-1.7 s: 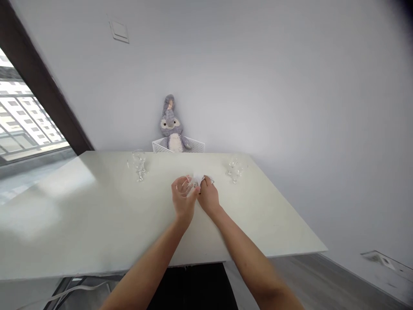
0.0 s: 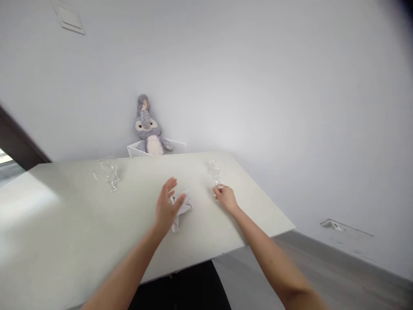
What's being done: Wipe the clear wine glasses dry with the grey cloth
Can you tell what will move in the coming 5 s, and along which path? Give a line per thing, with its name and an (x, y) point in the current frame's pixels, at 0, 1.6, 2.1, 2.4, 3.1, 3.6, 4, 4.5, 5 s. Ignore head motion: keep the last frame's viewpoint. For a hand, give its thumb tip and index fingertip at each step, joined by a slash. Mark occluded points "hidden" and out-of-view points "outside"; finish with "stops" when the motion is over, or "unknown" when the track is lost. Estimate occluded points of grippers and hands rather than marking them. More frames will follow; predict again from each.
grey cloth: (181, 208) (175, 217) (199, 196) (164, 187) (173, 195) (170, 196) (172, 199) (172, 199) (171, 203)
clear wine glass: (112, 177) (108, 175) (158, 185) (161, 187) (165, 192) stops
left hand: (184, 195)/(175, 180) (95, 179)/(108, 179) (153, 182)/(153, 183) (163, 183)/(167, 180) (170, 190)/(172, 184) (165, 187)/(170, 183) (171, 194)/(170, 182) stops
right hand: (215, 190)/(214, 196) (181, 205)/(182, 209) (202, 182)/(202, 181) (167, 193)/(164, 184) (172, 197)/(170, 202) (168, 205)/(169, 205) (185, 185)/(172, 195) (180, 188)/(173, 194) (178, 190)/(173, 194)

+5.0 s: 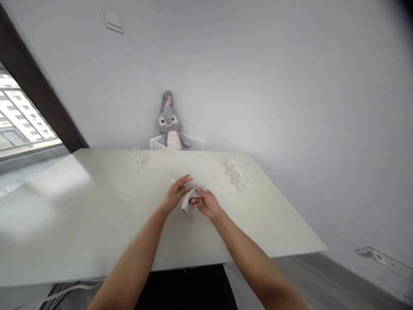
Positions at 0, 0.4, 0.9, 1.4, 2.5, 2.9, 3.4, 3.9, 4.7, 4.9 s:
grey cloth: (191, 199) (192, 197) (193, 194) (201, 192) (205, 187) (203, 183) (200, 193) (201, 196) (189, 201) (189, 205)
clear wine glass: (187, 185) (187, 184) (187, 185) (195, 186) (204, 187) (202, 180) (190, 191) (190, 194) (179, 204) (220, 212)
left hand: (189, 188)/(190, 177) (189, 188)/(190, 178) (187, 185)/(190, 180) (187, 189)/(188, 181) (195, 197)/(194, 189) (197, 198)/(200, 194) (194, 189)/(194, 189) (198, 199)/(190, 185) (193, 207)/(176, 192) (227, 235)/(211, 198)
right hand: (197, 186)/(191, 190) (198, 184)/(193, 188) (194, 189)/(189, 191) (196, 190)/(196, 194) (216, 177)/(205, 182) (201, 189)/(200, 186) (204, 200)/(199, 195) (201, 203)/(197, 192) (197, 208)/(201, 193) (220, 210)/(218, 209)

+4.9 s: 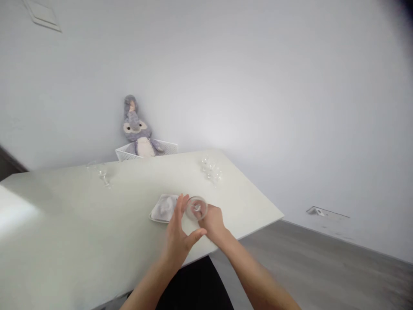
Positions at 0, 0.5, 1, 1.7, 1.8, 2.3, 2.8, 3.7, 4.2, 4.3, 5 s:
grey cloth: (165, 208) (165, 208) (165, 208) (160, 206) (162, 207) (187, 188) (161, 187) (161, 198) (162, 197) (162, 198) (164, 200)
clear wine glass: (196, 209) (228, 184) stops
clear wine glass: (100, 174) (100, 174) (100, 174) (100, 175) (106, 173) (150, 179) (157, 183) (156, 187) stops
left hand: (202, 228)/(184, 197) (145, 211)/(136, 201) (100, 199)/(99, 197) (87, 177)/(100, 174) (96, 173)/(104, 173) (142, 178)/(145, 175) (152, 184)/(154, 177) (159, 190)/(162, 180) (158, 188)/(162, 181) (160, 192)/(164, 181) (161, 192)/(163, 181)
right hand: (197, 207)/(195, 207) (222, 193)/(223, 203) (221, 204)/(221, 207) (166, 213)/(164, 214) (166, 207)/(168, 213) (193, 174)/(189, 174) (160, 194)/(156, 191) (167, 189)/(164, 193) (166, 191)/(162, 194) (172, 184)/(165, 191) (171, 185)/(165, 191)

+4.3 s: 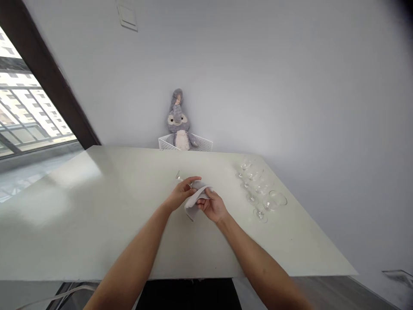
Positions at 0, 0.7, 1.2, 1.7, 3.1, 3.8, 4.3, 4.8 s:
grey cloth: (197, 196) (198, 199) (197, 199) (206, 196) (206, 186) (205, 187) (195, 206) (201, 192)
clear wine glass: (193, 185) (195, 186) (194, 186) (204, 190) (206, 183) (205, 177) (192, 184) (196, 182)
left hand: (197, 190)/(200, 179) (198, 190)/(200, 179) (198, 189)/(200, 179) (197, 191)/(199, 183) (199, 189)/(198, 180) (203, 196)/(199, 178) (189, 182)/(196, 175) (194, 182)/(193, 173)
right hand: (208, 185)/(200, 189) (208, 185)/(200, 189) (204, 187)/(199, 189) (207, 188)/(204, 189) (213, 181)/(209, 181) (201, 189)/(198, 183) (198, 197)/(196, 199) (203, 191)/(199, 190)

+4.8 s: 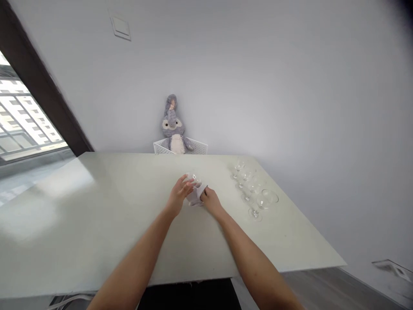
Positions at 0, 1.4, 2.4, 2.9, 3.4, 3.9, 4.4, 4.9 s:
grey cloth: (197, 194) (199, 188) (199, 200) (195, 205) (208, 182) (200, 191) (202, 197) (214, 187)
clear wine glass: (192, 183) (185, 186) (190, 185) (185, 177) (183, 174) (197, 189) (199, 189) (187, 178)
left hand: (190, 184)/(189, 176) (192, 185)/(186, 179) (199, 192)/(187, 176) (192, 187)/(192, 184) (180, 185)/(180, 180) (187, 189)/(191, 183) (186, 190)/(192, 184) (181, 186)/(182, 181)
right hand: (199, 192)/(195, 192) (199, 194)/(197, 193) (194, 192)/(195, 193) (193, 196)/(195, 200) (209, 185)/(211, 193) (201, 197)/(198, 199) (203, 198)/(199, 198) (217, 181)/(216, 181)

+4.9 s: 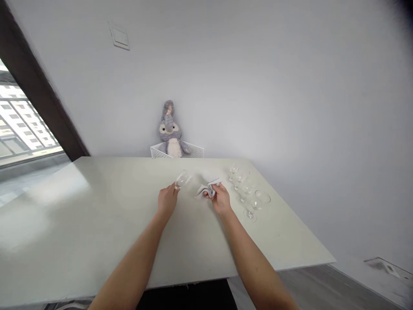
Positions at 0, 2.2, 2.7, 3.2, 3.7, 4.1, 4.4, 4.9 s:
grey cloth: (209, 189) (187, 225) (187, 225) (187, 225) (194, 232) (202, 234) (197, 239) (198, 242)
clear wine glass: (259, 201) (259, 201) (259, 201) (259, 201) (259, 201) (259, 201) (258, 201) (228, 190)
clear wine glass: (183, 181) hidden (225, 166) (228, 166) stops
left hand: (177, 189)/(178, 184) (192, 198)/(195, 194) (192, 198)/(195, 194) (191, 198)/(194, 194) (195, 198)/(198, 195) (201, 218)/(206, 212) (207, 241)/(214, 228) (206, 234)/(209, 225)

